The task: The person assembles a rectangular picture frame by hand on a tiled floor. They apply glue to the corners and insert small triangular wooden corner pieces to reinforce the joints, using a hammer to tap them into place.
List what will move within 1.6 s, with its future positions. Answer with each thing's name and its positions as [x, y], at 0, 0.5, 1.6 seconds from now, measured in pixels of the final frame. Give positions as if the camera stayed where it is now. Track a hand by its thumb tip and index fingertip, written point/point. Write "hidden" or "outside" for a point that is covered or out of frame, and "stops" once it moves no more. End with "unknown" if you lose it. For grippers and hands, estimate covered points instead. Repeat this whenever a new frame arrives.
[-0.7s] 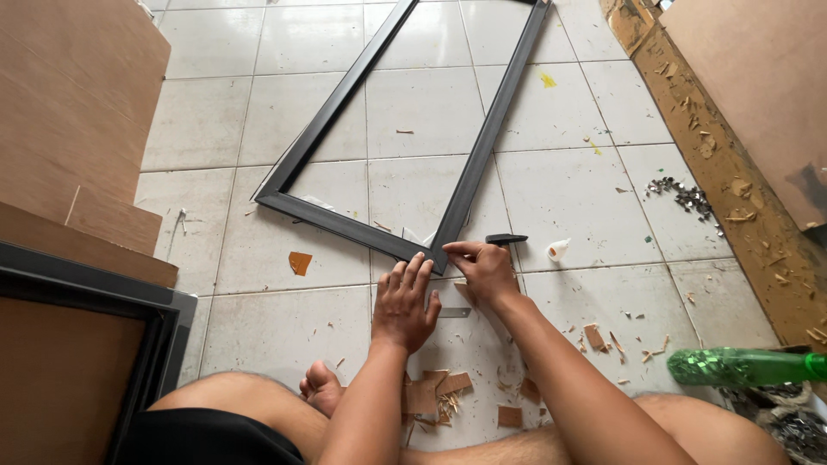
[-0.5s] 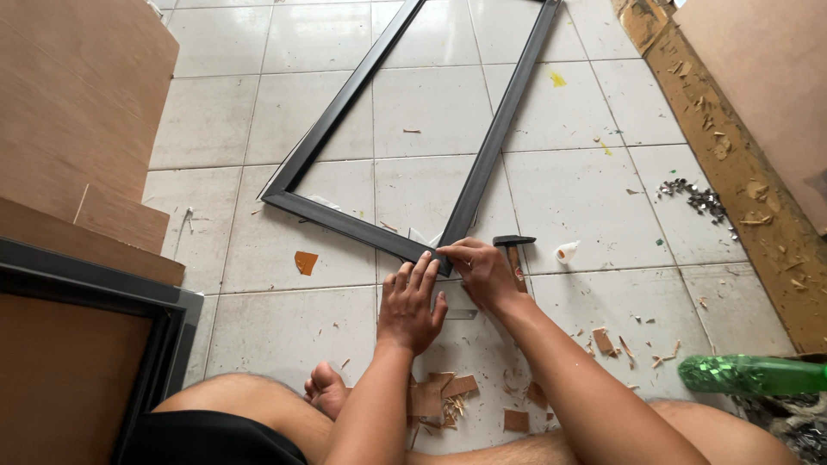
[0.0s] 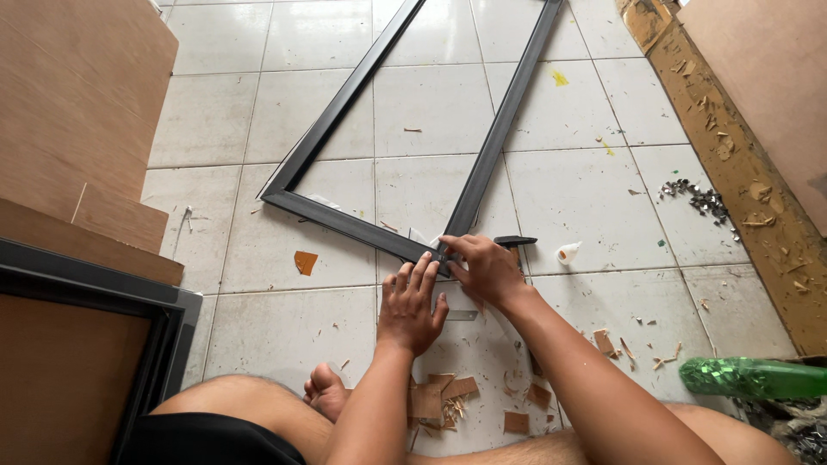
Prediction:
right hand: [449, 264]/[442, 239] [446, 259]/[447, 257] [454, 264]/[450, 260]

